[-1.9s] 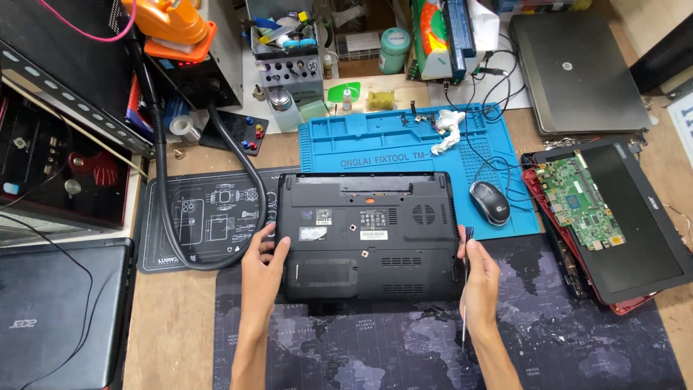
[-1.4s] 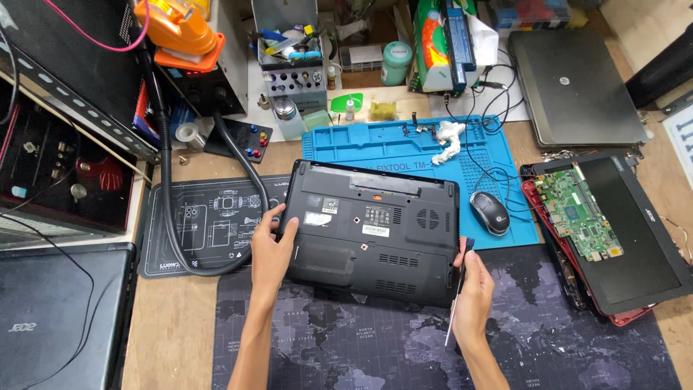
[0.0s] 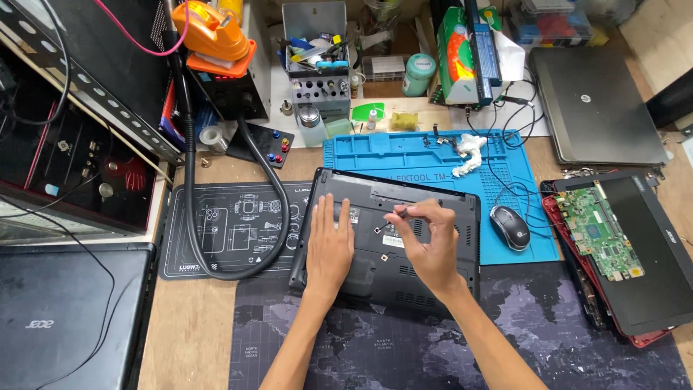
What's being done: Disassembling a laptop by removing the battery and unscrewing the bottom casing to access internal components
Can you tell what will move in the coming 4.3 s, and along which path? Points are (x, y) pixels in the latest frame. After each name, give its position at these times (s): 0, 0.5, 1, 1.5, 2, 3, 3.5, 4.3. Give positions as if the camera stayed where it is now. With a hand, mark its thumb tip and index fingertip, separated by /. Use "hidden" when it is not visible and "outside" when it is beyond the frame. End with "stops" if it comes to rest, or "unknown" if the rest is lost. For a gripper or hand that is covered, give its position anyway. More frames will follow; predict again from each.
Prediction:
dark-handled precision screwdriver: (394, 216) (382, 212) (387, 210) (386, 215) (390, 214) (404, 200) (425, 197) (418, 202)
left hand: (348, 222)/(346, 200) (380, 238)/(378, 225) (383, 233)/(377, 230) (382, 235)/(375, 231) (381, 235)/(376, 231) (379, 233)/(377, 227) (358, 204)/(358, 217) (330, 152)/(337, 153)
right hand: (390, 217)/(413, 209) (384, 210)/(393, 203) (391, 210)/(395, 202) (388, 219)/(393, 209) (391, 216)/(403, 206) (410, 202)/(423, 180) (442, 177)/(457, 160) (434, 179)/(446, 160)

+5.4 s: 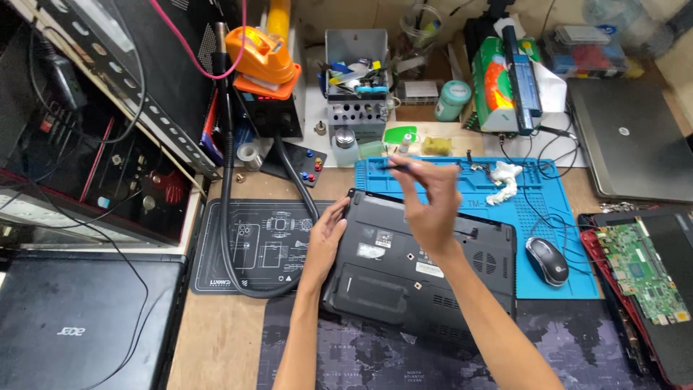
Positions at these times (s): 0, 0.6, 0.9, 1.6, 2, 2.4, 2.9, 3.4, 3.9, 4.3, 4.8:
dark-handled precision screwdriver: (394, 168) (345, 116) hidden hidden hidden hidden hidden hidden hidden hidden hidden
silver optical drive: hidden hidden hidden hidden hidden hidden hidden (337, 244) (335, 245) (333, 248) (237, 231)
left hand: (345, 221)/(347, 198) (342, 222)/(347, 198) (340, 227)/(346, 197) (352, 253)/(345, 228) (347, 273)/(340, 250) (338, 252)/(341, 240) (343, 249)/(339, 234) (324, 246)/(319, 230) (325, 257)/(320, 246) (324, 258)/(321, 246) (224, 252)/(207, 245)
right hand: (393, 172)/(412, 166) (341, 126)/(341, 122) (373, 167)/(364, 155) (483, 270)/(506, 250) (498, 266)/(516, 255) (432, 266)/(453, 232) (359, 244)/(364, 219) (360, 243)/(365, 220) (361, 205)/(378, 209) (367, 200)/(384, 211) (361, 206)/(379, 214)

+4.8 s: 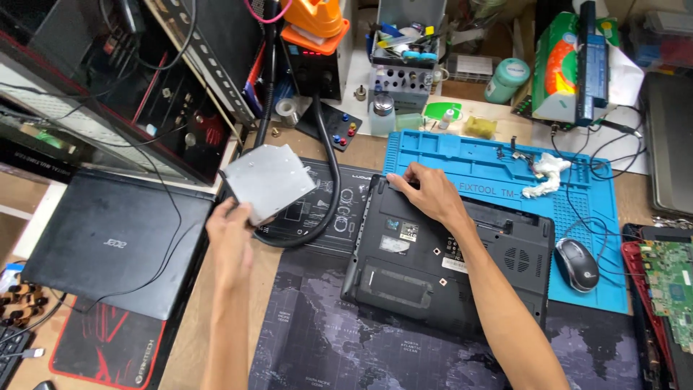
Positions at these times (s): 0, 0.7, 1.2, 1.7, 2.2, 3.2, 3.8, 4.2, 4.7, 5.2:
black laptop: (450, 261) (445, 260) (448, 260) (449, 265) (466, 237) (455, 257) (447, 249) (446, 248) (453, 250) (440, 245)
silver optical drive: (267, 182) (295, 178) stops
left hand: (253, 200)/(239, 191) (309, 203)/(276, 209) (330, 238)/(308, 216) (345, 289)/(322, 269) (451, 305)/(448, 285) (472, 190)/(443, 191) (470, 193)/(444, 193) (458, 195)/(450, 180) (417, 192)/(420, 181) (373, 182)/(381, 167)
right hand: (390, 178)/(408, 190) (386, 181)/(403, 194) (394, 180)/(400, 194) (398, 177)/(398, 192) (488, 125)/(476, 137) (539, 332)/(525, 316) (503, 332)/(495, 331) (506, 327)/(503, 345) (513, 330)/(542, 363) (449, 200)/(452, 197)

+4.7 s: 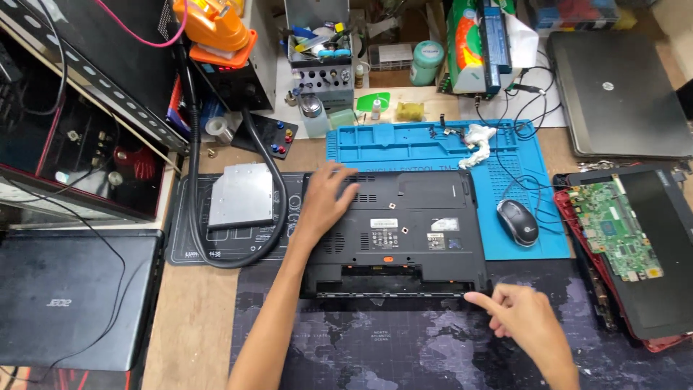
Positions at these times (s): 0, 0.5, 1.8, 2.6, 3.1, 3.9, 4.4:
dark-handled precision screwdriver: hidden hidden (345, 175) (333, 183) (331, 177) (328, 180) (334, 179)
left hand: (356, 185)/(357, 173) (309, 183)/(315, 167) (308, 183)/(317, 171) (322, 190)/(325, 176) (344, 208)/(345, 202) (326, 204)/(326, 177) (339, 210)/(339, 197)
right hand: (468, 297)/(497, 321) (380, 186)/(385, 183) (357, 171)/(365, 146) (333, 181)/(339, 167) (327, 172)/(333, 163) (329, 175)/(329, 162) (336, 172)/(338, 160)

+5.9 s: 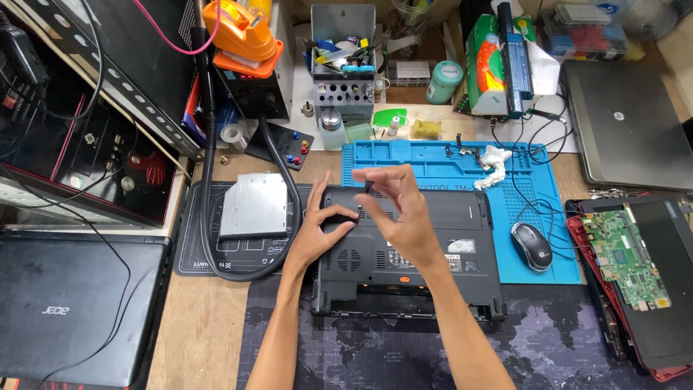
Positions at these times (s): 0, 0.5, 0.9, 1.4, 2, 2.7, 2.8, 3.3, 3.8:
dark-handled precision screwdriver: (365, 193) (420, 184) (457, 211) stops
left hand: (354, 224)/(358, 215) (350, 217)/(353, 215) (337, 196)/(335, 218) (357, 151)/(355, 148) (350, 151)/(359, 147) (357, 151)/(356, 153) (358, 152)/(358, 154) (358, 147)/(358, 149) (352, 155)/(362, 150)
right hand: (359, 199)/(370, 180) (421, 182)/(445, 159) (460, 190)/(473, 171) (459, 189)/(469, 170) stops

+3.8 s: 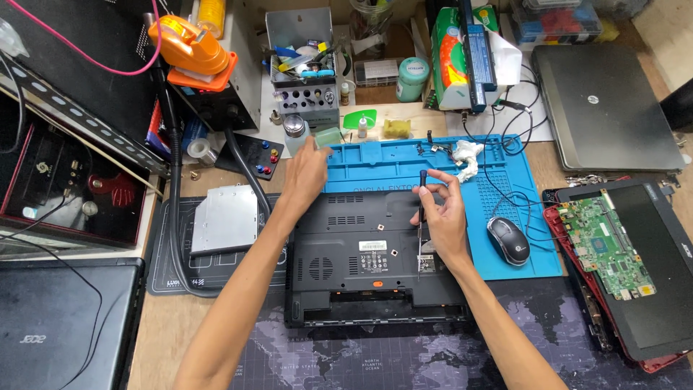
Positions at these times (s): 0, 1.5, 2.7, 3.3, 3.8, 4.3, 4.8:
dark-handled precision screwdriver: (421, 214) (477, 195) (483, 207) stops
left hand: (319, 163)/(330, 157) (409, 246)/(403, 214) stops
right hand: (424, 190)/(430, 172) (493, 185)/(532, 168) (478, 196)/(512, 185) (495, 189)/(510, 187) (491, 194)/(517, 189) (492, 194)/(515, 183) (503, 195)/(517, 185)

